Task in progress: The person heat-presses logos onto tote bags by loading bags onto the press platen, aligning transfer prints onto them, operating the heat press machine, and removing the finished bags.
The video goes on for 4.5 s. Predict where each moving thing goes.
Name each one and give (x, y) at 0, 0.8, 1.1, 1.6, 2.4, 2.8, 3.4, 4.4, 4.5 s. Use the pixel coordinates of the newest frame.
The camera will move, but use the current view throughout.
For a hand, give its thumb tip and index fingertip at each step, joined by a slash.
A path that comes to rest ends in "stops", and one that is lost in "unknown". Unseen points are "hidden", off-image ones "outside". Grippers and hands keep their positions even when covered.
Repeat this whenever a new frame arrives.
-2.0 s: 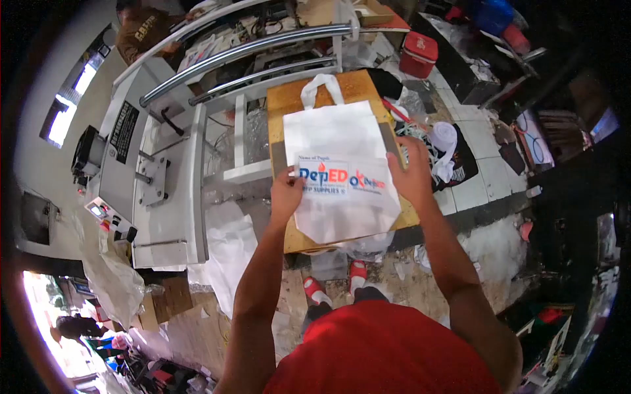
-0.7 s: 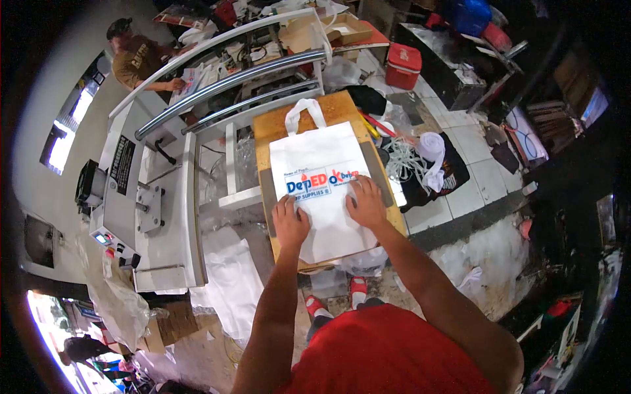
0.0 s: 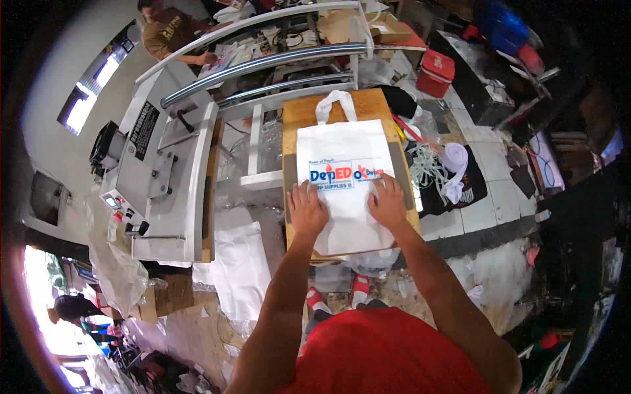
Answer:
white heat press head: (156, 165) (156, 165) (156, 165) (156, 165) (156, 165) (156, 165) (156, 165) (209, 175) (223, 174)
DepED logo transfer sheet: (345, 173) (347, 175) (346, 174) (347, 175) (347, 174) (347, 176) (312, 197) stops
left hand: (317, 198)/(312, 182) (317, 201)/(313, 184) (317, 201)/(313, 184) (317, 201)/(314, 185) (317, 200)/(313, 185) (302, 207)/(291, 190) (297, 360)/(294, 356) (263, 362)/(264, 360) (256, 349)/(257, 346)
right hand: (371, 194)/(376, 178) (372, 194)/(376, 178) (372, 193)/(377, 178) (373, 194)/(377, 178) (372, 194)/(376, 178) (372, 193)/(378, 172) (225, 212)/(216, 205) (165, 238)/(178, 227) (179, 238)/(195, 229)

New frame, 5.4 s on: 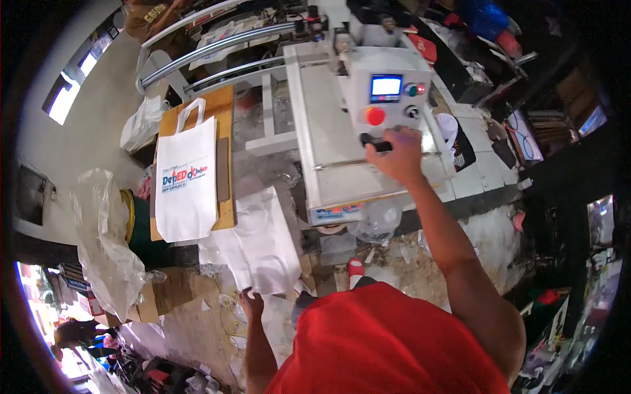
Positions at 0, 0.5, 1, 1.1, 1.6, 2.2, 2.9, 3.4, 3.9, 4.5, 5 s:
white heat press head: (373, 113) (386, 106) (378, 102) stops
white tote bag: (260, 242) (260, 244) (255, 249) (257, 254) (250, 244) (192, 316) (211, 356) (151, 374) (199, 378) (217, 360) (303, 365)
left hand: (254, 291)/(249, 285) (249, 268)/(227, 266) (241, 271)/(227, 265) (241, 273)/(229, 263) (222, 256)/(213, 250) (168, 326)/(171, 315) (189, 343)/(183, 334) outside/(134, 389) (152, 349)/(144, 341) (195, 351)/(199, 344) (170, 360)/(164, 355)
right hand: (371, 147)/(384, 142) (391, 144)/(403, 138) (368, 231)/(376, 225) (333, 272)/(340, 268) (346, 343)/(352, 338) (292, 308)/(299, 304) (284, 269)/(297, 265) (169, 347)/(158, 304) (218, 393)/(216, 378) (296, 336)/(295, 326) (284, 292)/(291, 261)

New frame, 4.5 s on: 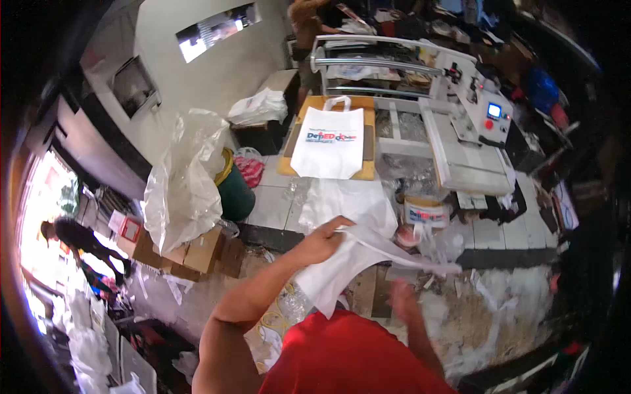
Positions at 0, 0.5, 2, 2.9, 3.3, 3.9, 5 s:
white tote bag: (350, 258) (464, 212) (327, 139) (330, 141) (329, 139) (330, 144) (331, 145)
left hand: (341, 234)/(352, 225) (399, 162)/(401, 152) (300, 144)/(299, 138) (306, 148)/(320, 122) (289, 148)/(286, 148) (294, 157)/(291, 157) (296, 302)/(294, 302)
right hand: (401, 282)/(397, 279) (445, 186)/(443, 178) (357, 144)/(356, 138) (348, 148)/(347, 123) (360, 154)/(369, 153) (356, 162)/(364, 162) (426, 215)/(427, 205)

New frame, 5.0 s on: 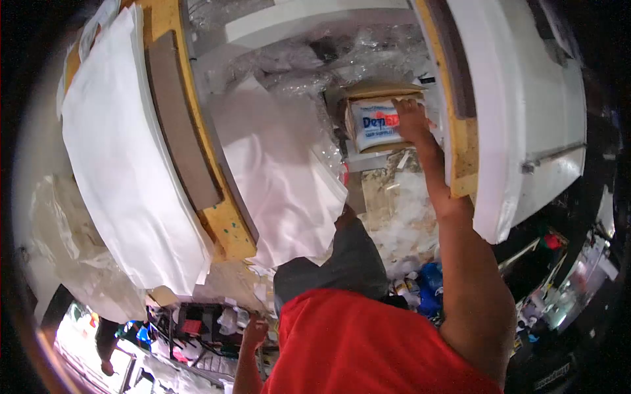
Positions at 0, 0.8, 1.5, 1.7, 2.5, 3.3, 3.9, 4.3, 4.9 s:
DepED logo transfer sheet: (386, 122) (396, 124) (80, 305) (71, 205) (85, 188) (90, 184) (91, 181) (91, 180) (94, 177)
left hand: (265, 323)/(263, 319) (257, 301)/(255, 297) (69, 277)/(55, 251) (72, 187)/(64, 174) (92, 219)/(81, 211) (93, 221)/(84, 212) (92, 220)/(84, 211) (90, 222)/(82, 215) (152, 288)/(143, 281)
right hand: (395, 122)/(395, 100) (406, 126)/(408, 119) unknown

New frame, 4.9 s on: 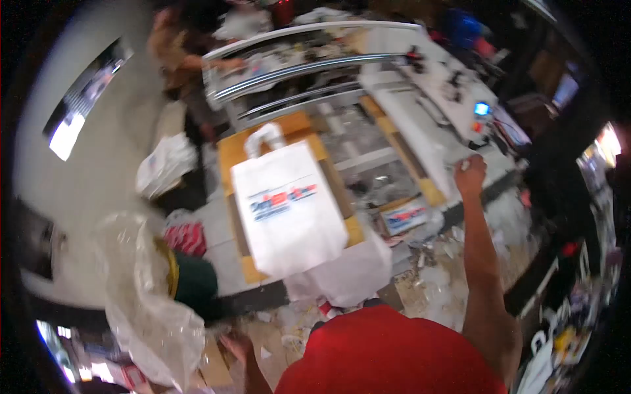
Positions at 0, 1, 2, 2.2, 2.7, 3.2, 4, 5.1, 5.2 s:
white heat press head: (442, 103) (407, 118) (268, 167) stops
white tote bag: (350, 271) (350, 271) (350, 271) (350, 271) (344, 267) (389, 276) (490, 84) (435, 151) (435, 151)
left hand: (239, 330)/(229, 325) (293, 346)/(291, 351) (349, 370)/(354, 370) (387, 371)/(392, 371) (411, 378)/(412, 378) (412, 361)/(407, 356) (481, 90)/(485, 80) (457, 175)/(446, 154) (458, 174)/(447, 153)
right hand: (460, 159)/(467, 155) (427, 160)/(438, 154) (363, 219)/(357, 210) (390, 269)/(390, 266) (368, 258)/(382, 237) (419, 259)/(411, 255) (531, 92)/(531, 88) (430, 147)/(420, 138) (420, 141)/(409, 129)

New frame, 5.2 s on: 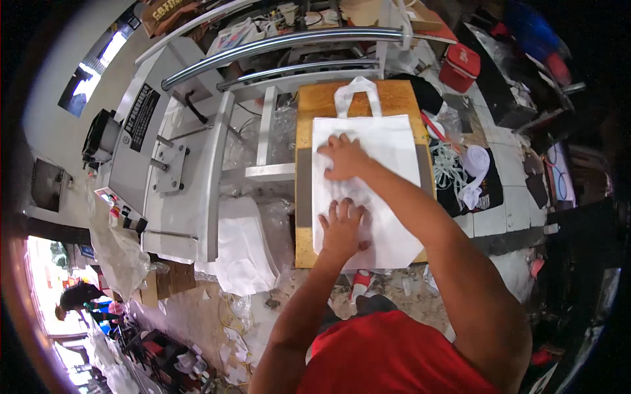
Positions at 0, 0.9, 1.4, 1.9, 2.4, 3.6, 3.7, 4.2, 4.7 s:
DepED logo transfer sheet: hidden hidden hidden hidden hidden (324, 285) (322, 314) (366, 192) (367, 186)
left hand: (364, 243)/(360, 206) (352, 229)/(346, 204) (350, 234)/(343, 206) unknown
right hand: (329, 172)/(322, 149) (399, 226)/(409, 202) (401, 227)/(410, 202) (400, 225)/(410, 200) (405, 265)/(405, 261) (321, 296)/(316, 290) (327, 304)/(323, 297) (434, 203)/(447, 192) (394, 210)/(401, 191)

